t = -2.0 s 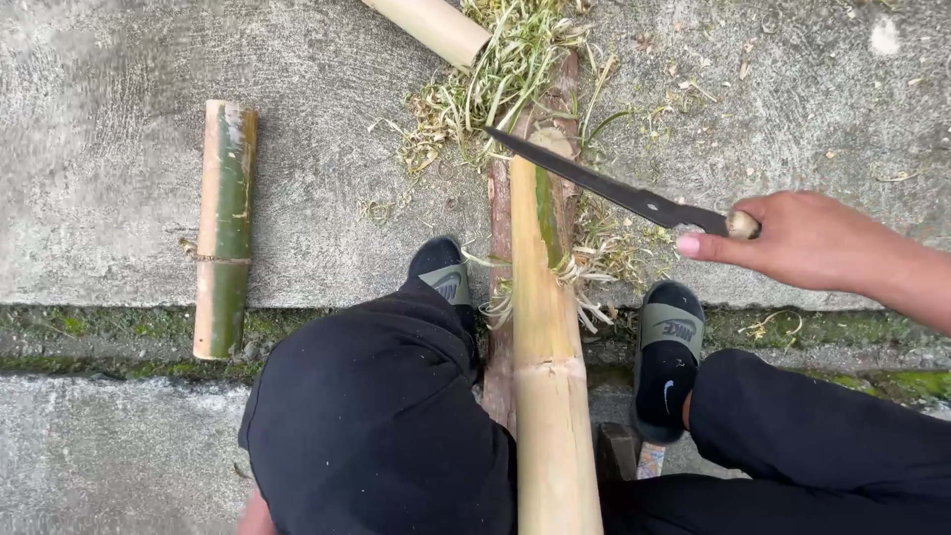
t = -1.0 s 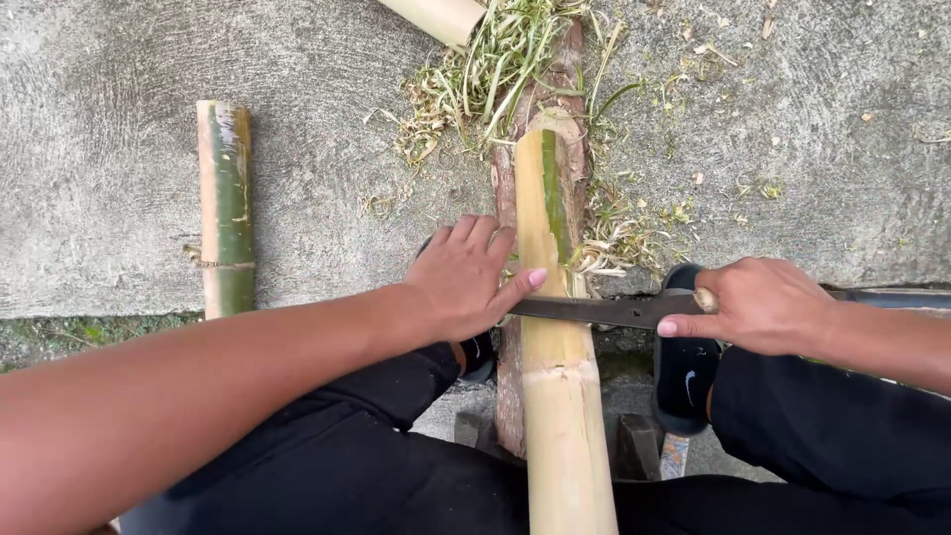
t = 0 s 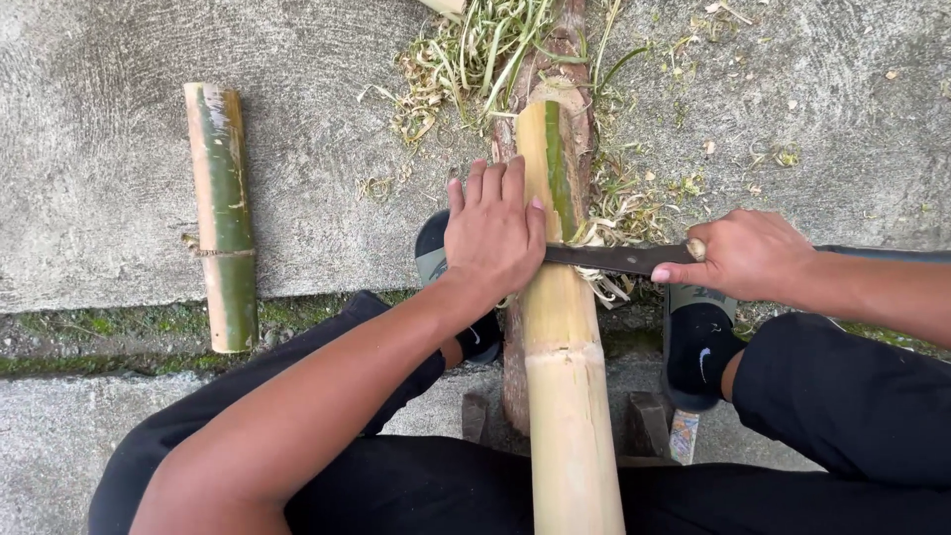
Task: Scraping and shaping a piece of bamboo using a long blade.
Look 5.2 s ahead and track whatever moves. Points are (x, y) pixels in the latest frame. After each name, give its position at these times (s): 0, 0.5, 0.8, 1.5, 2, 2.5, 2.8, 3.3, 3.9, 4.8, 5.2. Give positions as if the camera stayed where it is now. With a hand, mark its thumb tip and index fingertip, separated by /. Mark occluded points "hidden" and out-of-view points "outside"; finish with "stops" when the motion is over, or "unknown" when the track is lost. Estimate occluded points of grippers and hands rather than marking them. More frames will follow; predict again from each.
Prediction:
long knife with black handle: (669, 257) (668, 250) (670, 246) (633, 142) (660, 235) (648, 189) (640, 145) (672, 224) (669, 250) (658, 172) (650, 146)
left hand: (535, 206)/(513, 160) (533, 209)/(510, 160) (534, 204)/(510, 156) (511, 103)/(486, 60) (525, 196)/(517, 147) (520, 162)/(509, 114) (521, 113)/(511, 69) (541, 191)/(535, 143) (546, 208)/(534, 152) (538, 132)/(529, 86) (534, 109)/(526, 72)
right hand: (658, 277)/(712, 265) (654, 272)/(713, 256) (653, 266)/(714, 250) (612, 166)/(686, 172) (643, 256)/(724, 255) (629, 214)/(708, 212) (620, 166)/(692, 167) (656, 246)/(729, 247) (655, 272)/(724, 270) (638, 194)/(709, 197) (630, 165)/(696, 172)

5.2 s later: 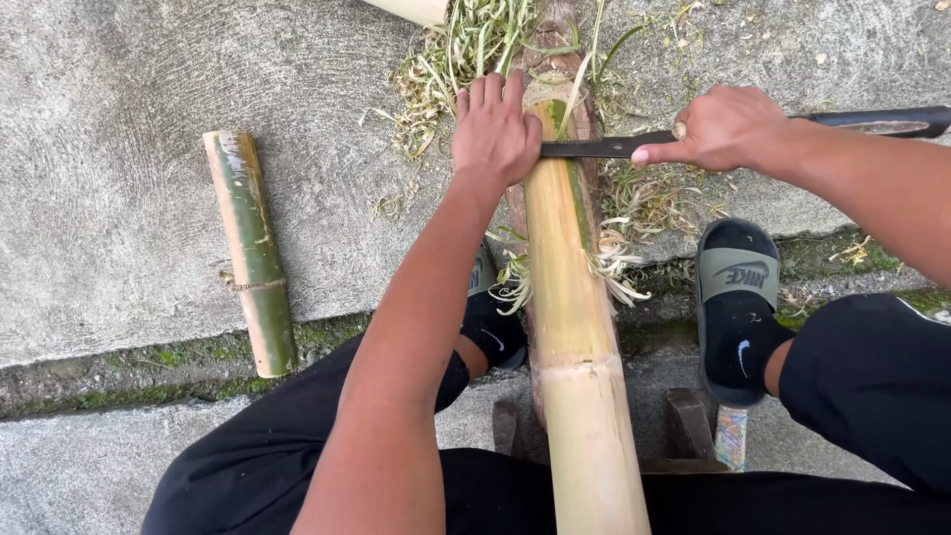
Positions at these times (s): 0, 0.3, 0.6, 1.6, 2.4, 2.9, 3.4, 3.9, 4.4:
long knife with black handle: (658, 141) (652, 140) (639, 122) (732, 292) (679, 215) (668, 112) (662, 69) (756, 162) (783, 266)
long shaved bamboo pole: (581, 361) (581, 361) (581, 361) (581, 361) (581, 361) (581, 361) (581, 361) (565, 399) (580, 378)
left hand: (526, 118)/(515, 80) (524, 116)/(509, 77) (512, 100)/(500, 71) (539, 260)/(533, 211) (516, 201)/(516, 152) (520, 106)/(518, 76) (598, 140)/(568, 115) (597, 452)/(586, 403) (606, 424)/(539, 370)
right hand: (638, 164)/(715, 161) (634, 161)/(705, 156) (619, 143)/(687, 138) (715, 311)/(799, 305) (660, 243)/(750, 229) (647, 140)/(731, 130) (644, 86)/(732, 110) (729, 200)/(780, 177) (779, 286)/(757, 254)

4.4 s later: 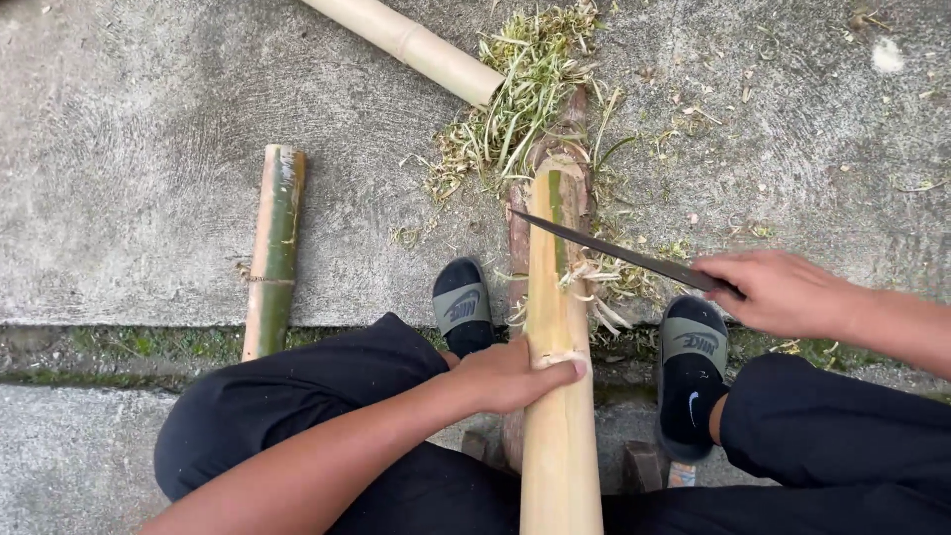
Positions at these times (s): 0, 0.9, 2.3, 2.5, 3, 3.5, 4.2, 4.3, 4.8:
long knife with black handle: (710, 284) (649, 310) (636, 267) (632, 256) (622, 195) (619, 169) (635, 209) (639, 203) (735, 145)
long shaved bamboo pole: (559, 358) (558, 354) (558, 354) (558, 354) (558, 354) (558, 354) (558, 354) (558, 354) (539, 360)
left hand: (578, 376)/(527, 349) (531, 262)/(516, 238) (529, 232)/(525, 196) (525, 221)/(521, 186) (527, 164)/(524, 138) unknown
right hand: (707, 296)/(694, 277) (624, 333)/(677, 328) (614, 288)/(676, 284) (606, 272)/(667, 271) (599, 211)/(650, 213) (595, 184)/(638, 185) (613, 225)/(663, 229) (617, 223)/(666, 229) (730, 153)/(791, 215)

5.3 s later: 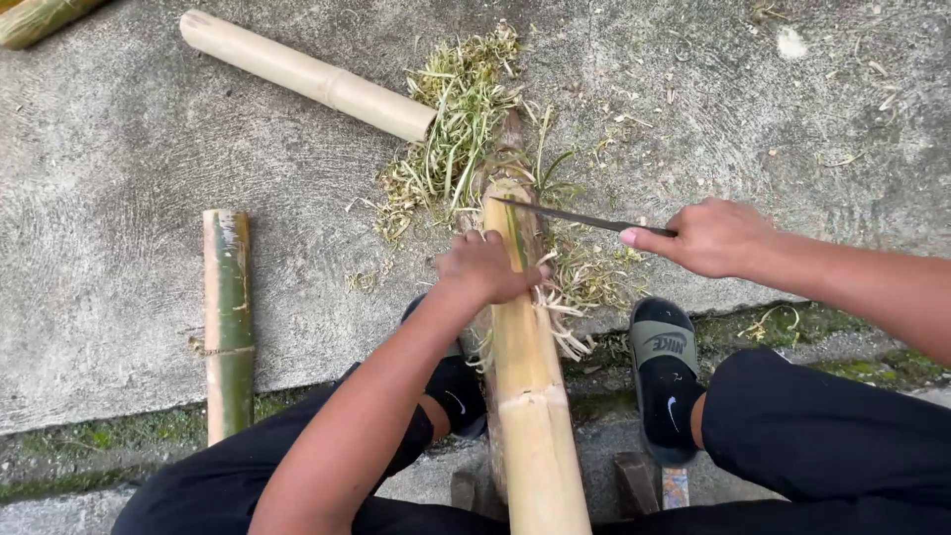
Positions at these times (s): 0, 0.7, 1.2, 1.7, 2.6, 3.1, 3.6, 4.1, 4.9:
long knife with black handle: (661, 233) (584, 227) (583, 219) (573, 171) (586, 232) (576, 178) (572, 156) (590, 220) (577, 155)
left hand: (550, 271)/(480, 238) (502, 170)/(489, 158) (495, 181)/(486, 171) (488, 145)/(480, 139) (491, 201)/(488, 177) (488, 157)/(482, 138) (487, 143)/(478, 127) (497, 190)/(492, 167) (492, 140)/(485, 125)
right hand: (628, 236)/(677, 257) (556, 244)/(613, 249) (561, 239)/(612, 234) (554, 190)/(601, 182) (566, 248)/(620, 255) (556, 197)/(601, 191) (551, 174)/(597, 170) (569, 235)/(616, 238) (555, 172)/(599, 168)

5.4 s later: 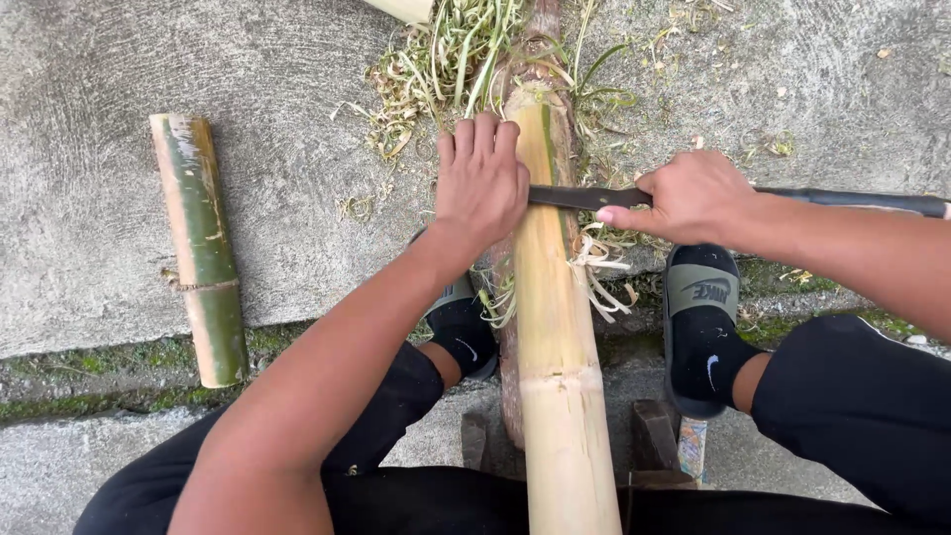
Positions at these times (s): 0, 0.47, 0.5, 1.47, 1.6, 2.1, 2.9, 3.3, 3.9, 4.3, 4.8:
long knife with black handle: (635, 198) (622, 144) (621, 139) (721, 162) (736, 202) (707, 290) (716, 320) (684, 371) (665, 310) (660, 302) (661, 275)
long shaved bamboo pole: (560, 372) (560, 372) (560, 372) (566, 370) (549, 372) (547, 371) (547, 402) stops
left hand: (515, 161)/(509, 136) (508, 114)/(499, 96) (507, 110)/(499, 92) (610, 403)/(525, 325) (586, 419)/(536, 357) (566, 402)/(547, 349) (542, 374)/(518, 351) (498, 334)/(500, 295) (537, 261)/(524, 223) (534, 268)/(522, 229) (519, 253)/(514, 212)
right hand: (601, 219)/(663, 218) (594, 168)/(650, 161) (594, 163)/(651, 155) (677, 179)/(745, 203) (695, 216)/(766, 234) (675, 319)/(743, 307) (679, 356)/(728, 323) (657, 411)/(705, 345) (636, 339)/(710, 313) (634, 333)/(712, 309) (636, 311)/(716, 282)

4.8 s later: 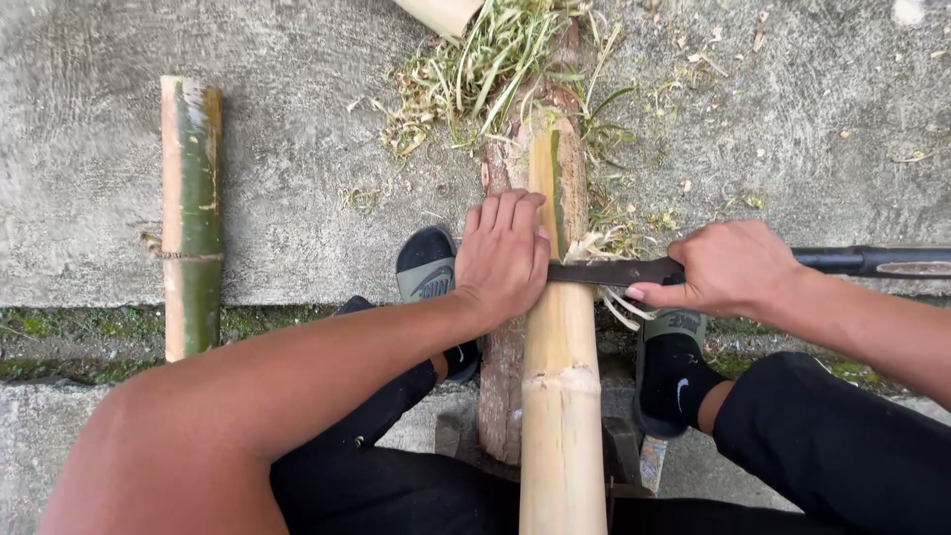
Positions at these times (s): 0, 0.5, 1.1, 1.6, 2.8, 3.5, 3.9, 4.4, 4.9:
long knife with black handle: (663, 272) (655, 225) (623, 149) (627, 158) (643, 182) (650, 176) (670, 267) (668, 243) (663, 196)
left hand: (540, 237)/(539, 200) (539, 191)/(538, 151) (522, 108)/(518, 89) (523, 127)/(519, 103) (535, 157)/(533, 135) (534, 160)/(525, 137) (536, 255)/(531, 230) (538, 236)/(535, 213) (542, 170)/(542, 146)
right hand: (635, 304)/(702, 288) (628, 251)/(696, 246) (598, 164)/(667, 175) (599, 174)/(666, 186) (615, 205)/(685, 205) (619, 198)/(678, 197) (646, 298)/(712, 272) (643, 280)/(718, 259) (636, 216)/(701, 210)

